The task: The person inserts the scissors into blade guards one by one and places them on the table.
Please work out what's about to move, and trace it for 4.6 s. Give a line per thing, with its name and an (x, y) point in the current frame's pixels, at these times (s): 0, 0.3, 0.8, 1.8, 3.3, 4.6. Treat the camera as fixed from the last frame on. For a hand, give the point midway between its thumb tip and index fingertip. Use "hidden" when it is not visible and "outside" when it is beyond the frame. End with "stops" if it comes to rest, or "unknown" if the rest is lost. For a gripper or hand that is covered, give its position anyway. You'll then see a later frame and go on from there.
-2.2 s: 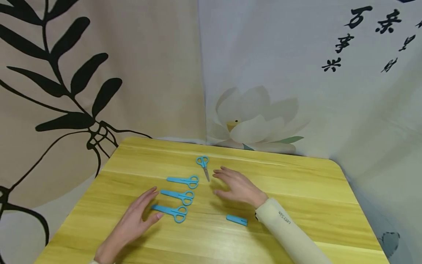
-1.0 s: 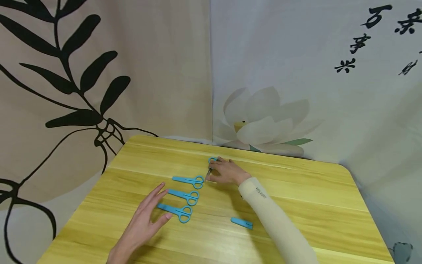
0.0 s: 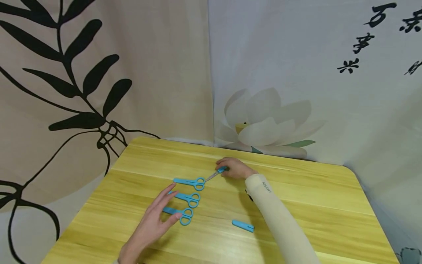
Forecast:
blue-handled scissors: (220, 171) (223, 171) (231, 176) (259, 190) (277, 200) (269, 205)
blue blade guard: (243, 226) (243, 226) (243, 226) (243, 226) (244, 226) (238, 216)
left hand: (177, 202) (179, 202) (186, 203) (227, 212) (244, 225) (237, 216)
right hand: (215, 172) (217, 172) (225, 178) (254, 191) (271, 200) (264, 206)

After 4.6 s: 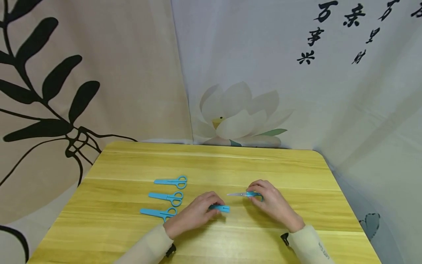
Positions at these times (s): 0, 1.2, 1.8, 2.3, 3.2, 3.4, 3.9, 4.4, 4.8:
blue-handled scissors: (248, 194) (239, 198) (236, 202) (235, 202) (232, 202) stops
blue blade guard: (220, 208) (204, 202) (203, 203) (206, 204) (209, 203) stops
left hand: (219, 209) (202, 203) (202, 204) (205, 204) (207, 203) stops
right hand: (244, 196) (235, 200) (233, 204) (230, 204) (228, 204) (227, 204) (225, 205) stops

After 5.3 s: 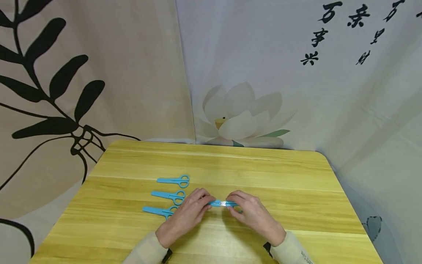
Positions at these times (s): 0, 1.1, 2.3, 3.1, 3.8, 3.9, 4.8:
blue-handled scissors: (228, 204) (228, 204) (226, 204) (224, 204) (213, 197) (210, 195) (190, 174)
blue blade guard: (212, 204) (213, 202) (215, 203) (214, 204) (204, 196) (201, 193) (182, 174)
left hand: (210, 203) (211, 202) (213, 203) (213, 204) (202, 196) (199, 193) (181, 174)

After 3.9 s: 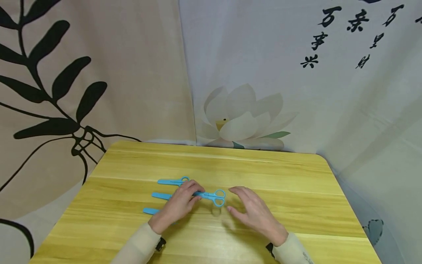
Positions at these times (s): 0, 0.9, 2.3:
blue-handled scissors: (210, 197) (191, 176) (184, 170)
blue blade guard: (201, 194) (182, 175) (176, 169)
left hand: (200, 195) (181, 175) (174, 169)

